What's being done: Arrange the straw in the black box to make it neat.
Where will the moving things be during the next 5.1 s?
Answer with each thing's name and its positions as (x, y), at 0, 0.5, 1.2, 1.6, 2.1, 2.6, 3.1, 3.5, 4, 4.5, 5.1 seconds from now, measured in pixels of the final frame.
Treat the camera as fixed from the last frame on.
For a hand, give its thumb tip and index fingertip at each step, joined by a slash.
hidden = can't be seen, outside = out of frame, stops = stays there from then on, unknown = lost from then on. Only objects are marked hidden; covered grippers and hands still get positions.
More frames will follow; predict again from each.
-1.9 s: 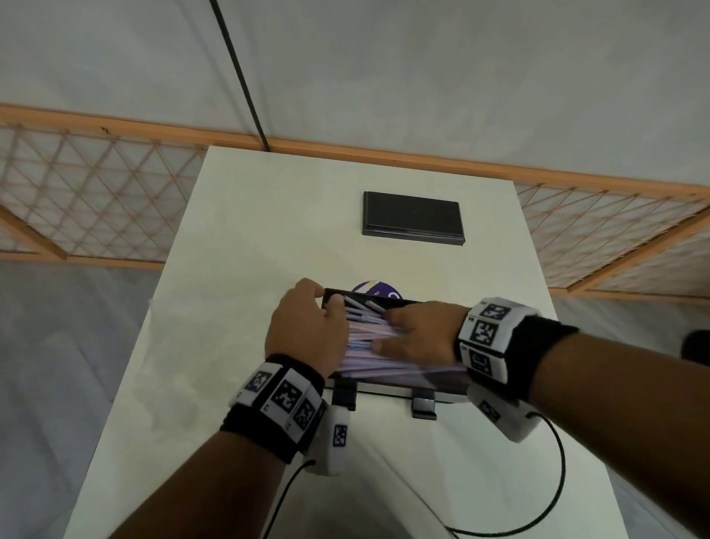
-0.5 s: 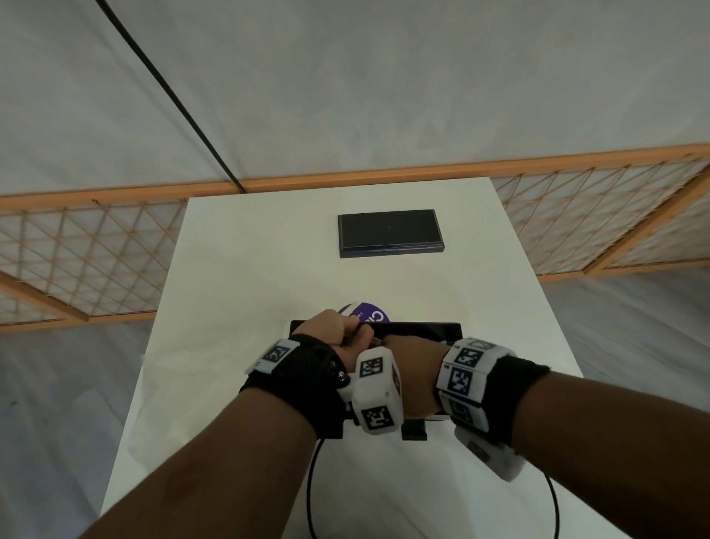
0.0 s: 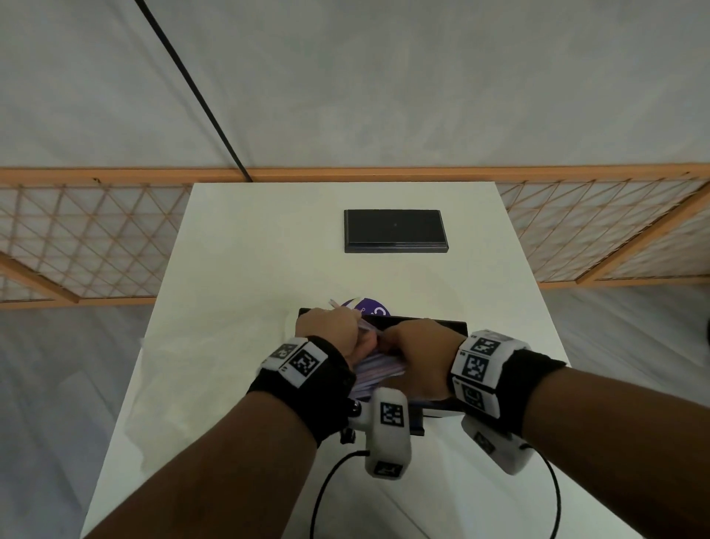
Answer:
black open box: (394, 358) (394, 358) (394, 358) (394, 358) (394, 358) (394, 358) (394, 358) (362, 364) (363, 365) (370, 363) (363, 365)
bunch of pink and blue straws: (375, 361) (377, 358) (348, 382) (348, 382) (348, 382) (341, 363) (341, 363) (331, 365) (336, 367) (356, 364) (356, 364)
left hand: (360, 315)/(360, 317) (357, 311)/(354, 309) (354, 285)/(353, 293) (314, 227)/(310, 227) (361, 252)/(393, 276) (298, 289)/(305, 314) (286, 292)/(286, 322) (289, 296)/(278, 338) (279, 288)/(290, 313) (303, 298)/(303, 299) (305, 306)/(301, 305)
right hand: (371, 382)/(381, 369) (373, 382)/(388, 366) (348, 322)/(364, 320) (329, 314)/(377, 341) (328, 333)/(366, 352) (335, 377)/(360, 335) (359, 341)/(361, 313) (339, 341)/(344, 343) (347, 329)/(348, 332) (401, 410)/(390, 355) (366, 407)/(389, 365)

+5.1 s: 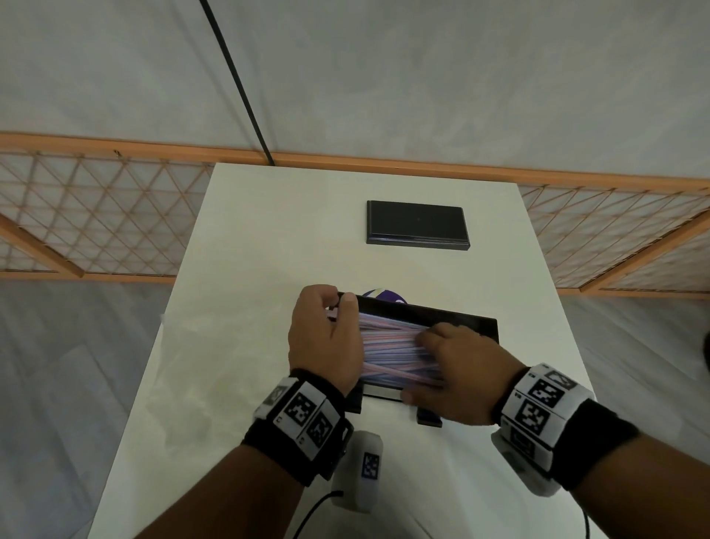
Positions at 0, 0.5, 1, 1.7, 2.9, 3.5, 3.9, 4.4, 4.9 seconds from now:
black open box: (410, 351) (412, 350) (418, 343) (417, 349) (419, 361) (418, 367) stops
bunch of pink and blue straws: (397, 350) (388, 345) (384, 346) (390, 344) (408, 356) (407, 358) (403, 366) (409, 363) (411, 370)
left hand: (343, 290)/(337, 290) (337, 295)/(339, 316) (351, 268)/(348, 287) (344, 283)/(332, 274) (335, 305)/(353, 299) (330, 314)/(351, 308) (340, 317)/(351, 311) (406, 424)/(395, 348) (398, 417)/(397, 362)
right hand: (401, 394)/(417, 356) (362, 381)/(376, 324) (362, 388)/(386, 341) (378, 374)/(400, 331) (383, 414)/(402, 396) (372, 415)/(384, 378) (358, 424)/(379, 351) (388, 434)/(399, 355) (398, 438)/(406, 375)

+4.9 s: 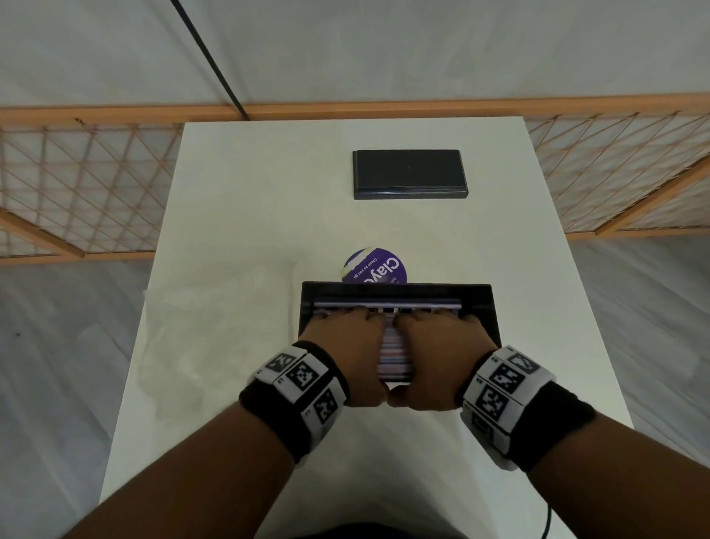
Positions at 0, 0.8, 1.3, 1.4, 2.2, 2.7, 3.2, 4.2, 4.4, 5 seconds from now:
left hand: (386, 380)/(385, 324) (387, 396)/(382, 338) (386, 408)/(378, 351) (388, 409)/(377, 351) (385, 406)/(376, 359) (384, 401)/(375, 351) (384, 398)/(375, 352) (380, 395)/(376, 355) (379, 394)/(374, 353) (373, 394)/(369, 361)
right hand: (385, 403)/(395, 337) (386, 405)/(388, 346) (396, 409)/(405, 367) (395, 408)/(402, 365) (400, 406)/(409, 371) (399, 403)/(410, 367) (398, 404)/(410, 368) (404, 398)/(417, 375) (403, 399)/(414, 372) (410, 395)/(415, 373)

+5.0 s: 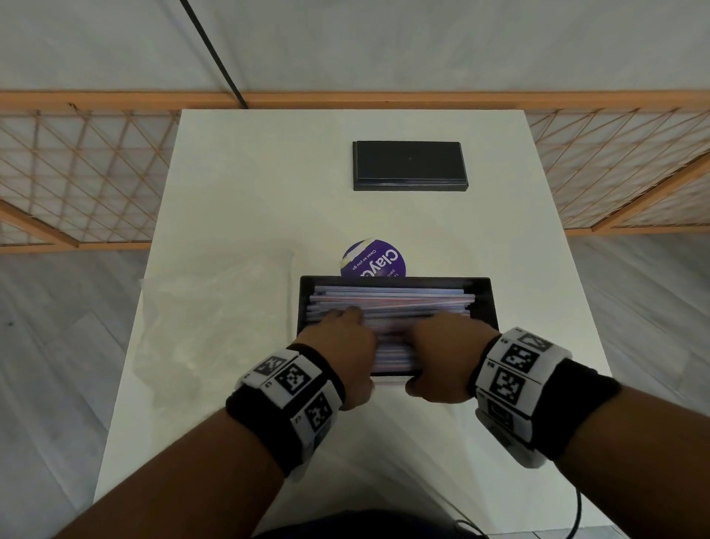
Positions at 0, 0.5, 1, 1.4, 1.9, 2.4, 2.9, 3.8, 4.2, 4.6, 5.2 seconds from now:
black open box: (396, 326) (396, 326) (396, 326) (396, 326) (396, 326) (396, 326) (396, 326) (396, 326) (408, 326) (412, 309) (413, 304)
bunch of pink and blue straws: (393, 319) (393, 319) (393, 319) (393, 320) (397, 318) (394, 316) (394, 317) (395, 314) (399, 322) (396, 306) (409, 305)
left hand: (371, 383)/(367, 352) (373, 378)/(375, 336) (378, 385)/(370, 358) (377, 383)/(371, 354) (384, 377)/(385, 331) (380, 384)/(374, 350) (379, 374)/(381, 346) (385, 372)/(368, 360) (367, 386)/(353, 266) (382, 362)/(359, 251) (357, 279)/(359, 247)
right hand: (408, 384)/(413, 363) (405, 384)/(412, 359) (402, 389)/(413, 371) (409, 386)/(408, 364) (408, 383)/(411, 361) (403, 391)/(413, 364) (414, 378)/(412, 351) (419, 375)/(417, 375) (361, 400)/(375, 299) (373, 363)/(376, 315) (395, 375)/(397, 378)

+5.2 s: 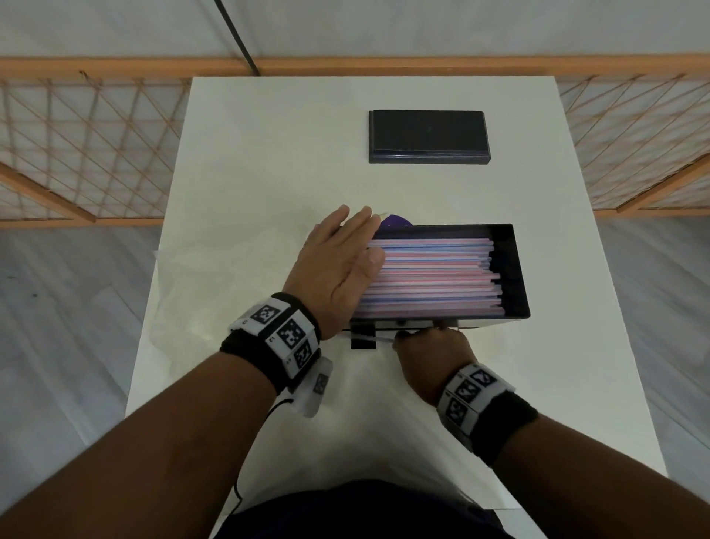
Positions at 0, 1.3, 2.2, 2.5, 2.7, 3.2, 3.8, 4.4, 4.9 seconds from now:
black open box: (430, 278) (416, 270) (402, 256) (401, 263) (399, 267) (399, 269) (407, 265) stops
bunch of pink and blue straws: (427, 278) (417, 258) (401, 246) (402, 258) (398, 263) (394, 265) (395, 263) (395, 263) (387, 262)
left hand: (374, 249)/(375, 218) (344, 189)/(346, 232) (293, 204)/(314, 223) (312, 223)/(326, 233) (306, 212)/(313, 236) (320, 237)/(304, 206) (311, 226)/(307, 211) (275, 205)/(303, 202) (302, 202)/(302, 207)
right hand: (409, 350)/(410, 354) (506, 262)/(509, 285) (506, 254)/(509, 270) (495, 271)/(482, 274) (486, 278)/(476, 264) (453, 274)/(458, 271) (425, 371)/(419, 363) (448, 352)/(452, 352) (438, 272)/(448, 266)

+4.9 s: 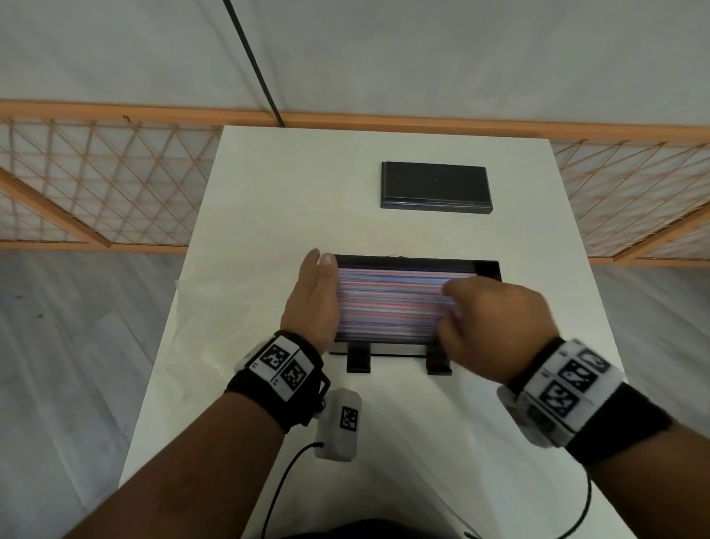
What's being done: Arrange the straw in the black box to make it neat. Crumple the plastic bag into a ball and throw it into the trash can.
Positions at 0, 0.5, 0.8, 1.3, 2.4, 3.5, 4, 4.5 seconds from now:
black open box: (413, 304) (420, 282) (415, 281) (413, 304) (416, 299) (421, 308) stops
bunch of pink and blue straws: (399, 303) (418, 280) (411, 280) (407, 301) (392, 299) (404, 302) stops
clear plastic bag: (226, 322) (226, 322) (226, 322) (226, 322) (226, 322) (226, 322) (251, 317) (387, 241)
left hand: (326, 246)/(321, 248) (317, 235)/(347, 254) (314, 233)/(352, 255) (308, 243)/(334, 263) (305, 234)/(342, 241) (269, 264)/(236, 249) (256, 328)/(253, 336) (376, 260)/(377, 272)
right hand: (447, 315)/(456, 310) (511, 272)/(512, 298) (508, 271)/(510, 295) (495, 292)/(504, 294) (405, 269)/(402, 276) (456, 228)/(450, 243) (501, 198)/(501, 210) (369, 267)/(341, 178)

